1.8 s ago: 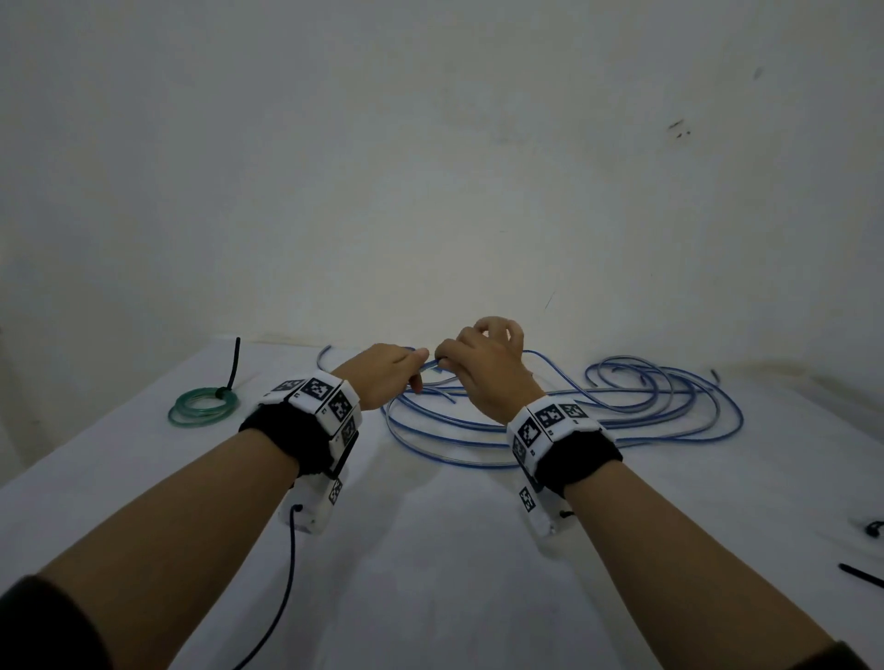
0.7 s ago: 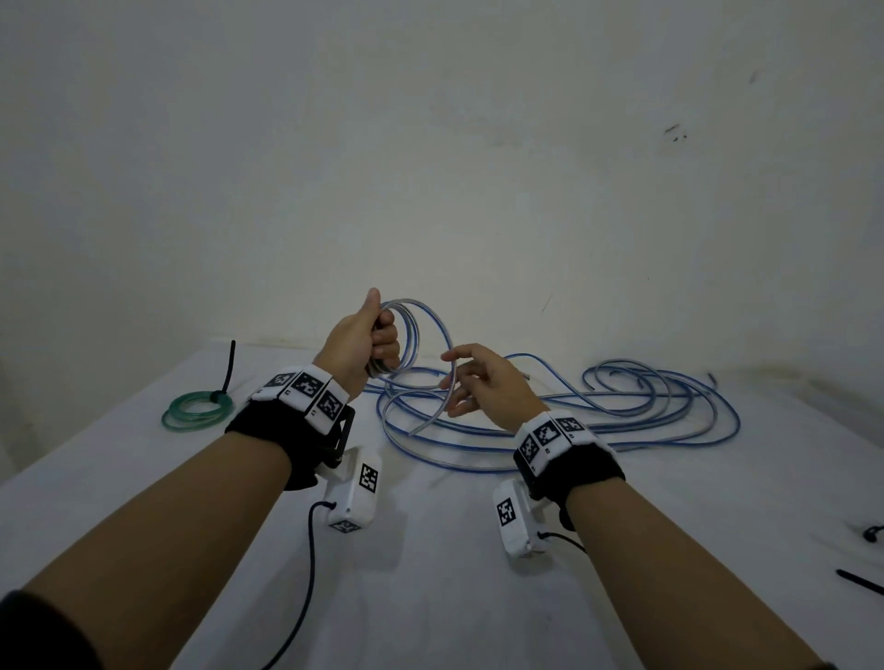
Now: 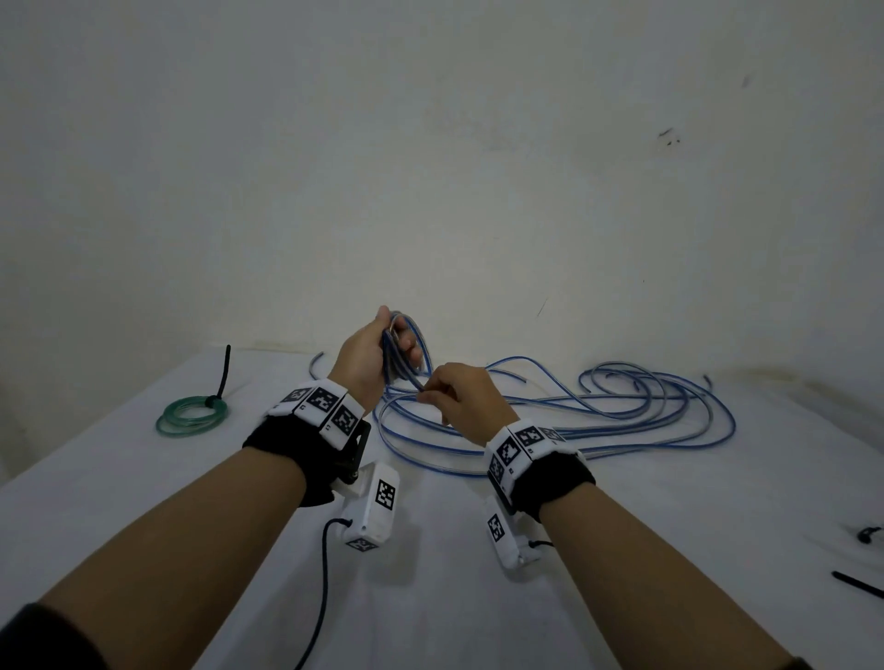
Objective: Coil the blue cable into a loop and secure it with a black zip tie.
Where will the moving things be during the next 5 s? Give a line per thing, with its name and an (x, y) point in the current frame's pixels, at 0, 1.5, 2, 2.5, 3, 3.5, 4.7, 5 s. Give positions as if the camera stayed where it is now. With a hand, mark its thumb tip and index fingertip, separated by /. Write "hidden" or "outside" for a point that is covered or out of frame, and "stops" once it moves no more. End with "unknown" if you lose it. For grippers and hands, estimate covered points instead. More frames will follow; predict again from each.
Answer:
blue cable: (406, 348) (425, 375) (433, 386) (453, 395) (573, 402) (764, 457) (752, 455) (677, 425)
black zip tie: (859, 584) (859, 584) (859, 584) (859, 584) (859, 584) hidden outside (795, 392)
left hand: (380, 303)/(404, 327) (431, 344)/(435, 366) (438, 351)/(437, 379) (453, 332)/(450, 362) (570, 353)/(569, 376) (756, 406)/(757, 436) (734, 403)/(743, 436) (659, 377)/(662, 404)
right hand: (420, 392)/(430, 399) (439, 347)/(441, 353) (459, 354)/(450, 331) (468, 348)/(465, 352) (590, 356)/(591, 360) (784, 408)/(796, 421) (858, 479)/(871, 498) (761, 369)/(767, 379)

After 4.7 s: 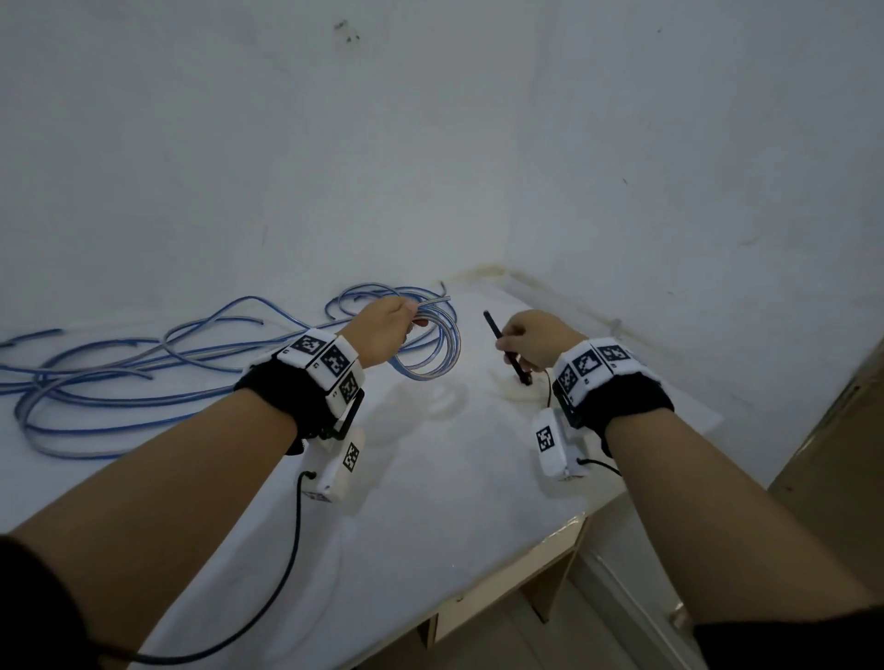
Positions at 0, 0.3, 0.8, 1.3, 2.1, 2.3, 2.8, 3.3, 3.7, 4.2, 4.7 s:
blue cable: (427, 343) (358, 332) (186, 336) (54, 352) outside outside outside outside outside (10, 383) (5, 402)
black zip tie: (507, 347) (403, 277) (200, 266) (85, 266) (25, 289) (14, 299) (3, 305) (28, 320) (27, 322) (42, 300) (62, 304)
left hand: (411, 300)/(416, 328) (343, 289)/(345, 315) (185, 283)/(186, 285) (92, 289)/(101, 291) (31, 283)/(50, 264) (27, 287)/(51, 266) (35, 292)/(52, 271) (50, 305)/(74, 286) (50, 306)/(80, 287) (65, 310)/(94, 296) (72, 329)/(97, 323)
right hand: (500, 340)/(507, 352) (411, 264)/(412, 271) (227, 277)/(222, 282) (122, 283)/(118, 284) (90, 260)/(79, 277) (85, 284)/(77, 292) (77, 291)/(75, 298) (90, 289)/(71, 283) (98, 281)/(95, 284) (103, 280)/(94, 294) (121, 289)/(122, 302)

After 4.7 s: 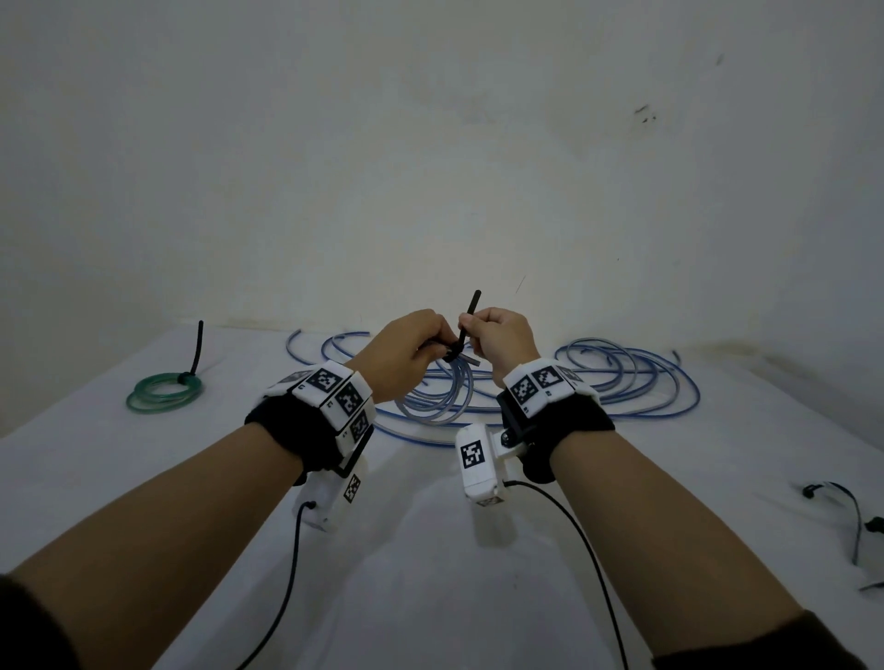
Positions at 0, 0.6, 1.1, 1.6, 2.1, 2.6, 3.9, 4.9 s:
blue cable: (437, 391) (434, 393) (381, 345) (287, 350) (139, 364) (135, 398) (154, 408) (154, 408)
black zip tie: (464, 329) (460, 335) (379, 280) (300, 289) (171, 313) (173, 346) (183, 361) (183, 361)
blue cable: hidden hidden hidden hidden hidden hidden (431, 348) (439, 274)
left hand: (438, 343)/(450, 342) (435, 348)/(447, 349) (381, 304)/(382, 297) (287, 302)/(299, 291) (164, 334)/(158, 338) (146, 338)/(149, 342) (397, 373)/(404, 370) (395, 287)/(403, 299)
right hand: (459, 318)/(465, 329) (454, 322)/(458, 333) (414, 302)/(403, 310) (317, 323)/(317, 319) (198, 357)/(203, 350) (171, 385)/(189, 394) (453, 347)/(454, 342) (509, 316)/(500, 322)

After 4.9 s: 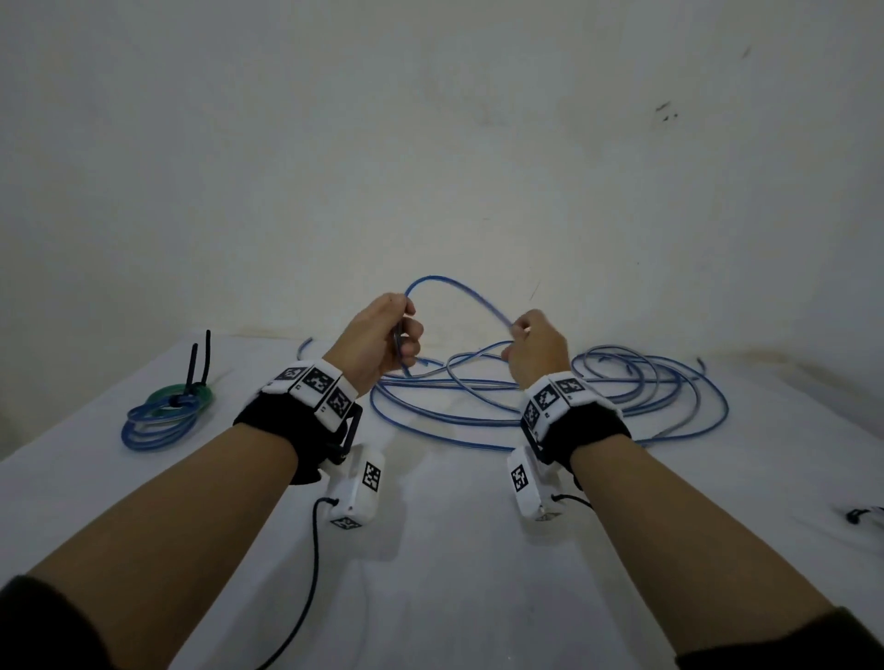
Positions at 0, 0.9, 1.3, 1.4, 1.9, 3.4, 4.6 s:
blue cable: (449, 283) (444, 363) (441, 336) (443, 329) (414, 314) (388, 318) (413, 330)
left hand: (402, 299)/(411, 311) (439, 348)/(434, 379) (424, 315)/(423, 340) (425, 309)/(424, 336) (390, 299)/(395, 321) (400, 311)/(406, 330) (392, 287)/(394, 321)
right hand: (523, 326)/(513, 332) (447, 347)/(453, 358) (487, 337)/(490, 336) (485, 324)/(489, 328) (482, 334)/(485, 338) (442, 363)/(443, 355) (479, 344)/(469, 342)

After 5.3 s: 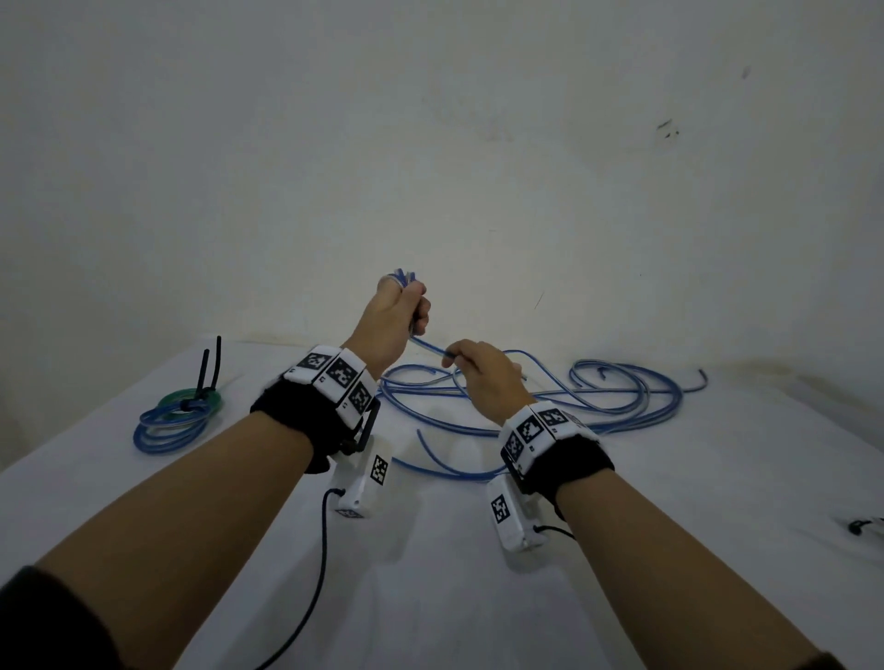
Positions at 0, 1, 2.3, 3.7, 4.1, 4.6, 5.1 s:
blue cable: (407, 304) (440, 365) (422, 333) (435, 360) (439, 373) (470, 375) (519, 378)
left hand: (414, 284)/(416, 296) (446, 358)/(414, 388) (393, 292)/(403, 313) (442, 312)/(444, 354) (437, 321)/(440, 363) (464, 328)/(467, 349) (508, 329)/(508, 354)
right hand: (460, 354)/(442, 362) (451, 357)/(449, 370) (474, 387)/(448, 365) (463, 333)/(454, 309) (461, 348)/(465, 351) (490, 341)/(489, 340) (536, 341)/(532, 346)

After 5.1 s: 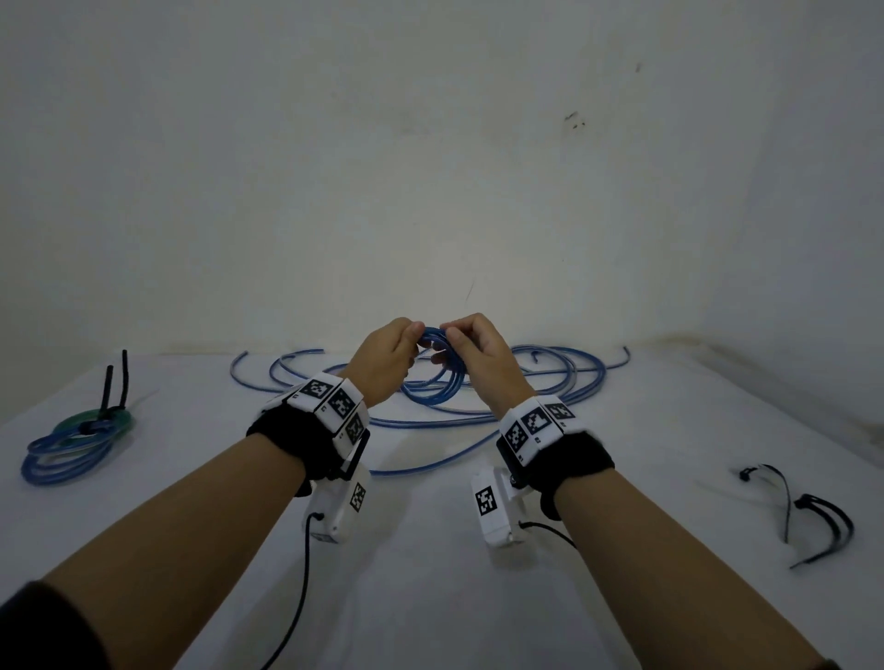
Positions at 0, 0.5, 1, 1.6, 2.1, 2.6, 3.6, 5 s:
blue cable: (434, 367) (500, 370) (623, 398) (713, 432) (692, 424) (594, 396) (384, 392) (360, 388)
black zip tie: (829, 521) (829, 521) (829, 521) (829, 521) (814, 537) (720, 381) (386, 332) (366, 349)
left hand: (420, 320)/(423, 345) (491, 330)/(495, 347) (610, 357)/(620, 381) (693, 385)/(706, 412) (674, 379)/(686, 403) (582, 356)/(586, 376) (371, 344)/(370, 376) (364, 343)/(367, 348)
right hand: (448, 330)/(444, 335) (516, 330)/(511, 339) (637, 356)/(633, 361) (828, 547)/(797, 537) (790, 535)/(782, 529) (709, 361)/(695, 369) (405, 324)/(394, 330) (384, 332)/(376, 332)

